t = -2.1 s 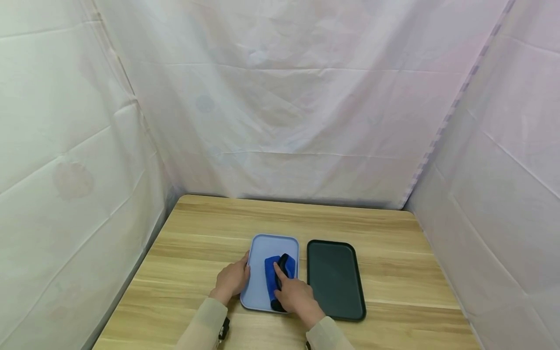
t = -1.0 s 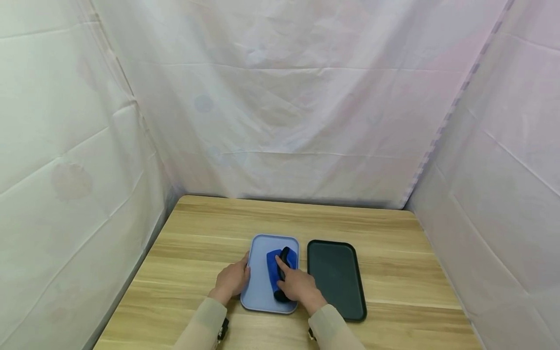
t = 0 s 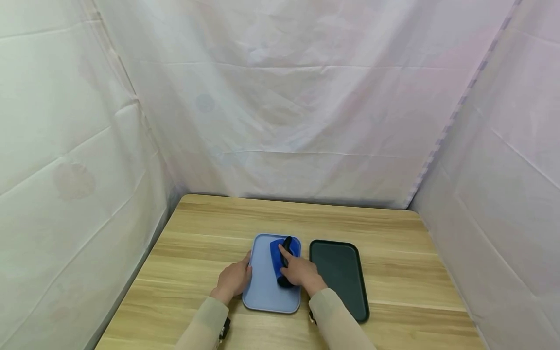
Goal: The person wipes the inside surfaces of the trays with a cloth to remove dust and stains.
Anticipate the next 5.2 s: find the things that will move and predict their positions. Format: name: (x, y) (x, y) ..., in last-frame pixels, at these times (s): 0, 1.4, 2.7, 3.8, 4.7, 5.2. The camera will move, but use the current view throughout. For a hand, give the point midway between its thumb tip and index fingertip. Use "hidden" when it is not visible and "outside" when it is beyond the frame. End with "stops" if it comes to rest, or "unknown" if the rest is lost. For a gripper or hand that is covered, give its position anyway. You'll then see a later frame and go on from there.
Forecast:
blue and black cleaning cloth: (283, 259) (279, 256) (267, 255) (266, 258) (265, 269) (265, 271)
right hand: (278, 259) (271, 255) (259, 252) (258, 259) (255, 271) (254, 275)

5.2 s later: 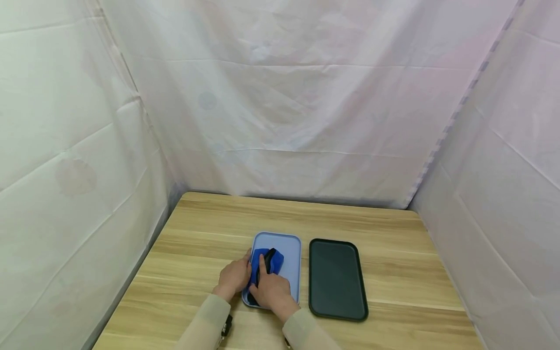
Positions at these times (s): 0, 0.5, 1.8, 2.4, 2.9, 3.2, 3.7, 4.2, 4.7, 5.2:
blue and black cleaning cloth: (264, 269) (265, 271) (277, 275) (281, 276) (281, 275) (283, 270) (283, 264) (283, 260) (284, 256) (284, 255)
right hand: (254, 273) (255, 274) (271, 277) (275, 278) (276, 276) (277, 271) (278, 265) (279, 260) stops

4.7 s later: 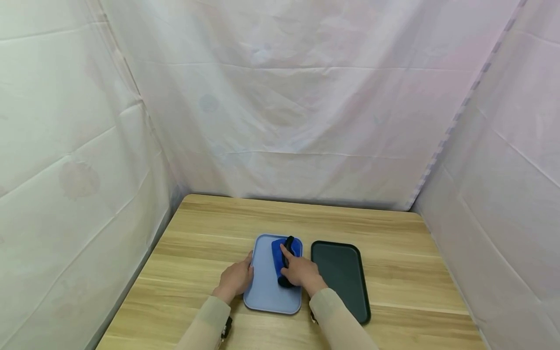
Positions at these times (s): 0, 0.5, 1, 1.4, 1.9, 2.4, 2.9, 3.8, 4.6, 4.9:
blue and black cleaning cloth: (285, 259) (285, 257) (283, 257) (280, 257) (275, 255) (272, 256) (269, 256) (267, 258) (267, 267) (267, 270)
right hand: (281, 259) (279, 258) (275, 256) (272, 254) (267, 252) (264, 252) (261, 252) (260, 258) (258, 267) (257, 271)

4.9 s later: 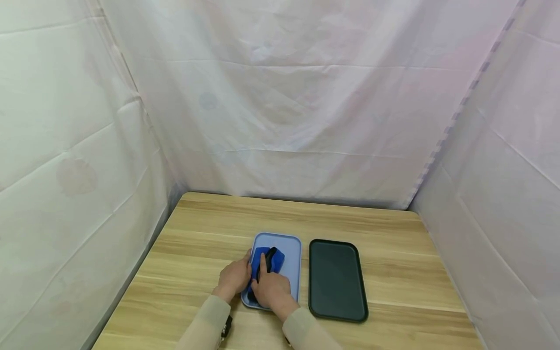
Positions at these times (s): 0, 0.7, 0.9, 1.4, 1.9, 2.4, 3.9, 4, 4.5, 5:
blue and black cleaning cloth: (265, 268) (265, 272) (265, 272) (268, 273) (273, 274) (279, 276) (282, 269) (282, 268) (283, 262) (283, 256)
right hand: (256, 269) (254, 276) (255, 275) (259, 276) (265, 278) (273, 279) (277, 271) (277, 269) (277, 264) (278, 258)

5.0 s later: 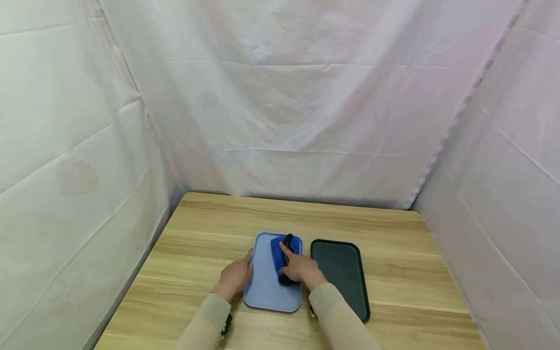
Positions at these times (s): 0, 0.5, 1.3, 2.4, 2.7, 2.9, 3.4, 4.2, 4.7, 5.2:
blue and black cleaning cloth: (284, 257) (285, 255) (282, 255) (275, 254) (272, 254) (270, 253) (268, 254) (267, 257) (266, 262) (266, 265)
right hand: (279, 259) (277, 257) (275, 254) (267, 253) (264, 252) (262, 251) (259, 252) (259, 257) (257, 262) (257, 265)

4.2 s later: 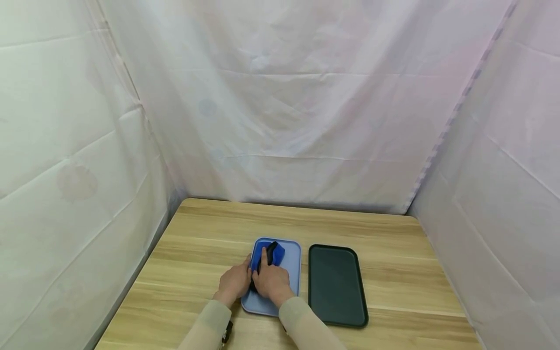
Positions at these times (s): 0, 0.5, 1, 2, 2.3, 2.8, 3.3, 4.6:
blue and black cleaning cloth: (266, 262) (265, 266) (265, 269) (272, 270) (276, 270) (280, 271) (282, 274) (279, 280)
right hand: (257, 261) (256, 266) (255, 270) (264, 269) (268, 269) (274, 270) (276, 275) (269, 281)

